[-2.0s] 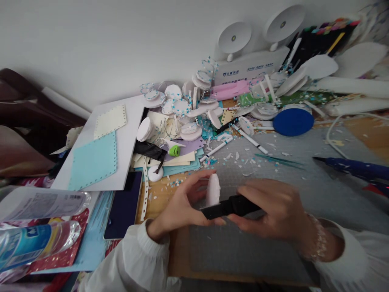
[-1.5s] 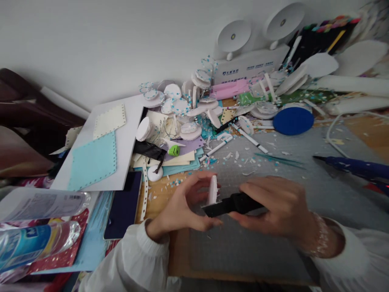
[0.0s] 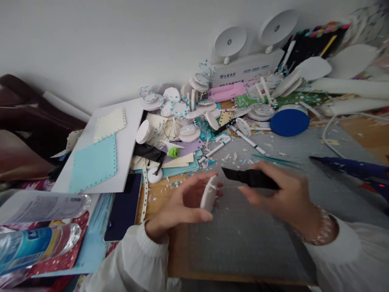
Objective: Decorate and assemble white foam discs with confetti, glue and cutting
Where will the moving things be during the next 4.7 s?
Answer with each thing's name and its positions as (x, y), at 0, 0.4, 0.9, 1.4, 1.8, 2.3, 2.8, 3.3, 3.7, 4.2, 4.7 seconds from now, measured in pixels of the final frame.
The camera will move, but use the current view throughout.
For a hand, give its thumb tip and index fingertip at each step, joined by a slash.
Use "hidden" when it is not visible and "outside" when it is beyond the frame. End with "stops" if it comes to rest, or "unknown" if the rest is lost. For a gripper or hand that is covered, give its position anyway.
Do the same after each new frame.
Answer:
white foam disc: (208, 195) (213, 198) (208, 196) (216, 195) (216, 194) (217, 194) (208, 198) (216, 200) (219, 197) (203, 191) (204, 197)
black utility knife: (252, 178) (238, 224) (251, 173) (233, 207) (232, 204) (233, 205) (252, 168) (239, 231) (243, 204) (252, 167) (243, 185)
left hand: (214, 224)/(217, 176) (222, 226)/(218, 178) (206, 222)/(212, 174) (221, 233)/(220, 177) (224, 233)/(220, 176) (224, 233)/(222, 178) (211, 230)/(215, 175) (225, 234)/(224, 180) (215, 230)/(225, 186) (186, 171)/(215, 169) (197, 200)/(219, 185)
right hand: (237, 185)/(249, 178) (233, 204)/(228, 202) (243, 177)/(248, 170) (225, 211)/(244, 207) (225, 207)/(243, 203) (226, 208)/(245, 205) (242, 172)/(262, 181) (235, 206)/(227, 204) (247, 186)/(237, 186) (238, 170)/(249, 164) (239, 190)/(237, 179)

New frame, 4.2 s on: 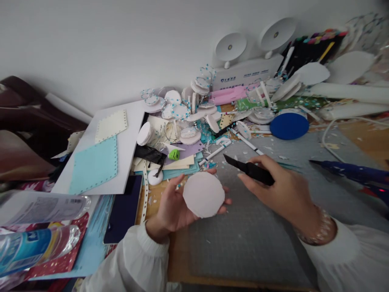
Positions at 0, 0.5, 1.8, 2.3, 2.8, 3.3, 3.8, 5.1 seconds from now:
white foam disc: (204, 194) (205, 200) (215, 202) (216, 202) (212, 200) (212, 207) (203, 200) (209, 203)
black utility knife: (252, 170) (244, 188) (240, 203) (239, 206) (241, 197) (254, 173) (256, 178) (258, 176)
left hand: (187, 174)/(216, 171) (198, 203)/(220, 188) (218, 232)/(219, 182) (218, 234)/(221, 182) (220, 233)/(218, 179) (219, 244)/(218, 183) (191, 189)/(207, 177) (217, 241)/(214, 180)
right hand: (239, 173)/(250, 167) (239, 193)/(238, 182) (230, 209)/(244, 203) (230, 212)/(242, 205) (230, 204)/(243, 199) (240, 180)/(251, 182) (245, 181)/(251, 182) (244, 181)/(252, 180)

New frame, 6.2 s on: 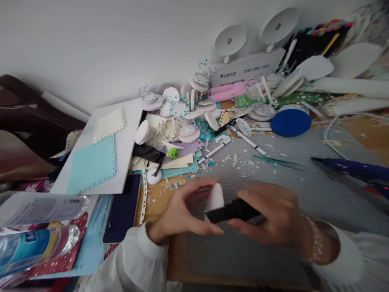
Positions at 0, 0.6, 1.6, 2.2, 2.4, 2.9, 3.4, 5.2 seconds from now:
white foam disc: (215, 203) (213, 202) (208, 192) (208, 200) (200, 203) (199, 195) (199, 188) hidden
black utility knife: (237, 210) (236, 213) (236, 195) (244, 182) (251, 173) (254, 171) (249, 179) hidden
left hand: (219, 239)/(216, 184) (220, 239)/(214, 181) (213, 213)/(212, 179) (212, 227)/(211, 181) (188, 206)/(215, 183) (188, 174)/(213, 178) (194, 177)/(196, 171) unknown
right hand: (230, 217)/(241, 208) (229, 220)/(242, 211) (225, 199)/(238, 196) (233, 187)/(246, 186) (240, 173)/(250, 176) (243, 174)/(252, 176) (232, 185)/(241, 181) unknown

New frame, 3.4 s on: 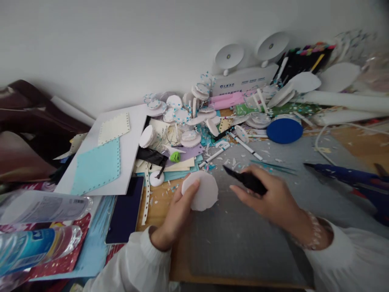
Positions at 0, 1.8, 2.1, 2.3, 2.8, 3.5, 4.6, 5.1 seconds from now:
white foam disc: (200, 191) hidden (189, 236) (220, 215) (231, 198) (237, 188) stops
black utility knife: (248, 180) hidden (265, 145) (289, 153) stops

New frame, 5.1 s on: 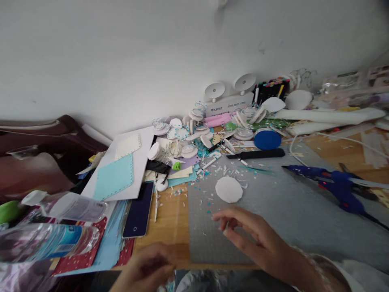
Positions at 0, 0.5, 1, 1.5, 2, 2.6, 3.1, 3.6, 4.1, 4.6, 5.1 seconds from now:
thin metal wire: hidden (221, 191) (214, 215) (171, 182) (211, 214) (224, 224) (219, 244) (206, 232) (204, 222) (198, 221) (208, 220)
left hand: (172, 272)/(168, 275) (227, 219)/(227, 222) (196, 187)/(198, 192) (174, 185)/(178, 186) (204, 220)/(204, 249) (215, 223)/(223, 283) (230, 238)/(229, 258) (212, 190)/(218, 211) (211, 193)/(214, 214) (212, 196)/(212, 209) (214, 200)/(215, 211)
right hand: (225, 230)/(214, 219) (220, 198)/(221, 196) (215, 220)/(218, 228) (254, 194)/(251, 201) (270, 229)/(244, 221) (221, 231)/(222, 235) (228, 220)/(235, 224) (217, 198)/(219, 199) (214, 199)/(217, 201) (214, 200)/(214, 202) (213, 201)/(218, 202)

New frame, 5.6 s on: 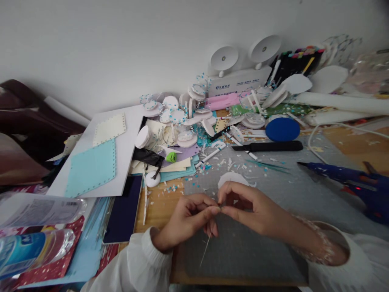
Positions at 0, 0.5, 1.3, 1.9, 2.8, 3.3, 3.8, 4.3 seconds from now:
thin metal wire: (209, 235) (209, 235) (201, 234) (219, 217) (241, 236) (221, 237) (163, 229) (153, 247)
left hand: (221, 209)/(220, 214) (219, 207)/(218, 217) (224, 209)/(220, 224) (197, 239)/(199, 224) (228, 227)/(235, 249) (224, 246)/(230, 243) (228, 229)/(216, 250) (232, 234)/(220, 258)
right hand: (219, 208)/(222, 207) (220, 208)/(219, 207) (227, 209)/(226, 217) (246, 200)/(245, 206) (255, 230)/(248, 248) (228, 227)/(230, 235) (256, 259)/(232, 260) (235, 251)/(242, 254)

